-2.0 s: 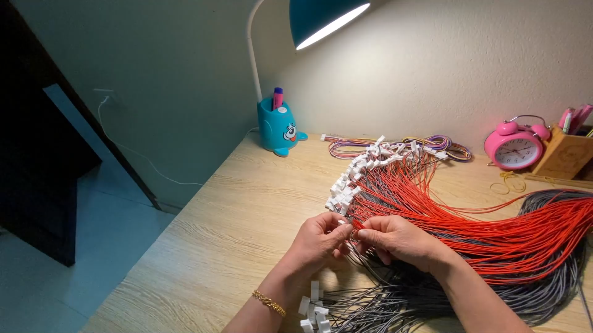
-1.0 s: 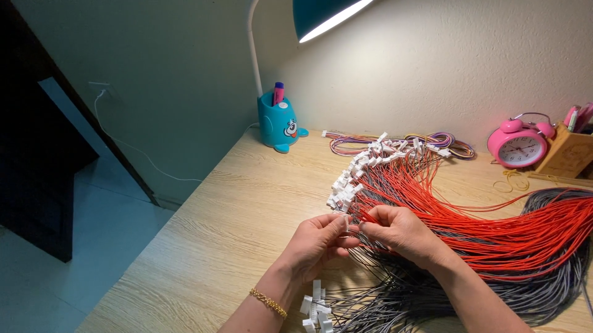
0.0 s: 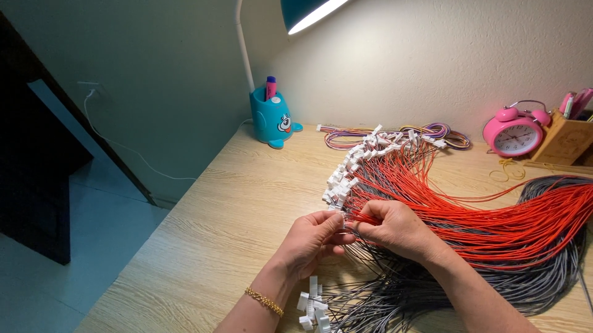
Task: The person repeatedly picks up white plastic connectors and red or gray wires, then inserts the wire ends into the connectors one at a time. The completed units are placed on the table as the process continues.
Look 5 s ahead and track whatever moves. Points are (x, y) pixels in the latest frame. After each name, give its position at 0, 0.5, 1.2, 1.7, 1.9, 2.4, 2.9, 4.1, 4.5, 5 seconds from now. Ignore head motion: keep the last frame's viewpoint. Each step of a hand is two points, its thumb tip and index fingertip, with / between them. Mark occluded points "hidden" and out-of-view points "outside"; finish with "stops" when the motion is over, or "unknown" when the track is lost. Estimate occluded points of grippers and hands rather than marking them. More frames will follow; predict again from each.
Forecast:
small bunch of red wires: (363, 218) (361, 218) (347, 235) (270, 248) (167, 290) (291, 235) (339, 231) (346, 226) stops
white connector on gray wire: (342, 218) (343, 219) (335, 231) hidden hidden hidden hidden hidden hidden hidden
white connector on gray wire: (313, 286) (313, 286) (313, 286) (235, 305) (247, 289) (278, 250) (329, 234) (327, 231) (320, 233) (323, 232)
left hand: (343, 215)/(345, 219) (348, 218)/(348, 220) (338, 218)/(334, 209) (240, 310)/(240, 309) unknown
right hand: (352, 226)/(363, 230) (351, 226)/(364, 232) (350, 248)/(349, 254) (266, 259)/(277, 266) (169, 305)/(178, 307) (287, 242)/(296, 253) (341, 243)/(336, 248) (340, 235)/(347, 244) (341, 239)/(354, 248) (339, 237)/(359, 244)

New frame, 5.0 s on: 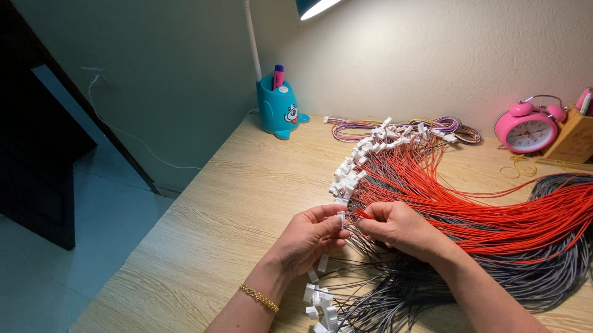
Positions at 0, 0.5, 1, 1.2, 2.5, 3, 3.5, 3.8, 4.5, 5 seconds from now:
small bunch of red wires: (364, 216) (365, 215) (365, 217) (364, 217) (354, 226) (353, 227) (354, 219) (356, 219) (355, 217) (362, 218)
white connector on gray wire: (322, 263) (322, 263) (322, 263) (322, 263) (324, 261) (329, 253) (335, 229) (342, 224) (344, 220) (340, 223)
left hand: (342, 219)/(346, 210) (342, 220)/(345, 210) (345, 219)/(346, 210) (346, 220)/(347, 211) (321, 270)/(332, 251) (332, 261)/(334, 250) (336, 217)/(341, 215) (340, 222)/(345, 218) (345, 218)/(346, 222) (340, 222)/(345, 214)
right hand: (356, 225)/(376, 232) (360, 227)/(379, 230) (359, 229)/(359, 228) (358, 227)/(357, 227) (352, 238)/(351, 250) (353, 237)/(353, 251) (356, 226)/(354, 235) (356, 229)/(356, 238) (356, 224)/(352, 229) (357, 229)/(360, 232)

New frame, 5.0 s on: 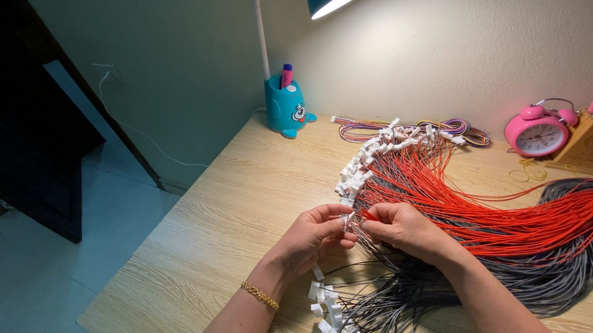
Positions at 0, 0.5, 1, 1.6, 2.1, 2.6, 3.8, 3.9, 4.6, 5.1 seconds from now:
small bunch of red wires: (368, 216) (367, 217) (367, 217) (366, 217) (375, 210) (371, 215) (366, 217) (366, 217) (355, 228) (354, 227)
left hand: (346, 220)/(351, 212) (345, 221)/(349, 210) (344, 221)/(349, 209) (348, 222)/(351, 209) (348, 223)/(351, 209) (347, 222)/(351, 208) (352, 222)/(353, 208) (351, 222)/(352, 208) (328, 234)/(329, 212) (328, 278)/(320, 271)
right hand: (362, 227)/(365, 231) (364, 229)/(365, 234) (362, 228)/(366, 236) (363, 224)/(365, 225) (366, 224)/(365, 225) (366, 228)/(363, 227) (362, 226)/(362, 228) (361, 226)/(362, 230) (357, 238)/(355, 244) (352, 235)/(363, 250)

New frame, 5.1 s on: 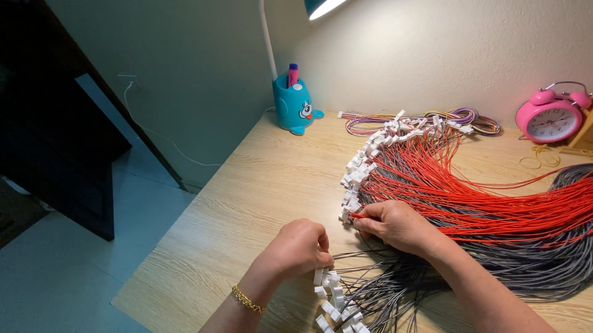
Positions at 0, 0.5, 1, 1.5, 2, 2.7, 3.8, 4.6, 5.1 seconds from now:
small bunch of red wires: (356, 216) (366, 202) (364, 205) (368, 200) (366, 206) (366, 206) (368, 208) (367, 206) (362, 211)
white connector on gray wire: (325, 260) (352, 208) (353, 206) (349, 203) (344, 204) (346, 205) (350, 208) stops
left hand: (331, 263)/(324, 257) (348, 211)/(353, 203) (354, 207)/(353, 207) (346, 208)/(348, 195) (345, 208)/(348, 193) (346, 209)/(352, 194) (351, 211)/(355, 196) (352, 211)/(355, 195) (342, 218)/(349, 201)
right hand: (355, 224)/(365, 237) (361, 208)/(364, 216) (362, 213)/(361, 218) (362, 207)/(372, 216) (362, 215)/(372, 222) (359, 212)/(370, 222) (363, 215)/(362, 218) (363, 214)/(360, 213) (359, 223)/(359, 225)

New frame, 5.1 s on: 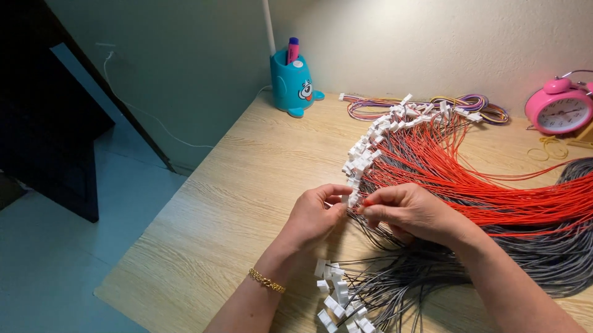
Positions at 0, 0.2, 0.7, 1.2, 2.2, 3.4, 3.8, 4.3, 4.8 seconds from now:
white connector on gray wire: (321, 268) (321, 268) (327, 267) (320, 239) (331, 263) (334, 266) hidden hidden hidden
left hand: (344, 208)/(352, 190) (334, 214)/(337, 191) (337, 260)/(337, 259) (333, 249)/(336, 244) (342, 260)/(339, 262) (342, 279)/(339, 266) (368, 267)/(356, 270) (384, 271)/(374, 276) (372, 265)/(388, 248)
right hand: (364, 214)/(363, 217) (361, 223)/(360, 231) (358, 219)/(367, 231) (358, 219)/(367, 231) (357, 217)/(367, 231) (358, 218)/(364, 232) (358, 218)/(368, 230) (359, 219)/(370, 230) (361, 217)/(375, 230)

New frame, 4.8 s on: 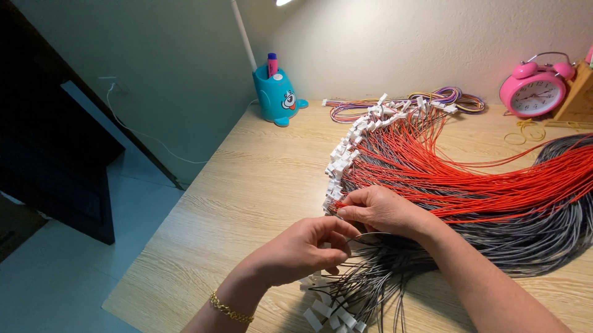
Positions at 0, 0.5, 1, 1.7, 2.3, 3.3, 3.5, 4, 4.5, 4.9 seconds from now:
small bunch of red wires: (340, 204) (341, 203) (340, 204) (340, 202) (347, 190) (349, 189) (352, 184) (356, 181) (355, 181) (344, 194)
white connector on gray wire: hidden (318, 250) (317, 244) (317, 235) (330, 197) hidden hidden hidden hidden hidden
white connector on gray wire: hidden hidden hidden (300, 251) (300, 251) (315, 237) (313, 241) (303, 235) (306, 230) (326, 195)
left hand: (343, 257)/(359, 240) (333, 269)/(342, 248) (321, 265)/(339, 235) (325, 243)/(332, 222) (330, 202)/(330, 187) (330, 243)/(342, 239) (321, 251)/(336, 242) (327, 241)/(330, 230) (317, 236)/(314, 234) (332, 195)/(329, 191)
right hand: (338, 214)/(352, 225) (336, 211)/(347, 225) (338, 212)/(349, 225) (338, 208)/(339, 218) (348, 199)/(349, 199) (346, 197)/(352, 205) (348, 192)/(357, 200) (351, 188)/(363, 196) (351, 189)/(359, 197) (338, 212)/(339, 201)

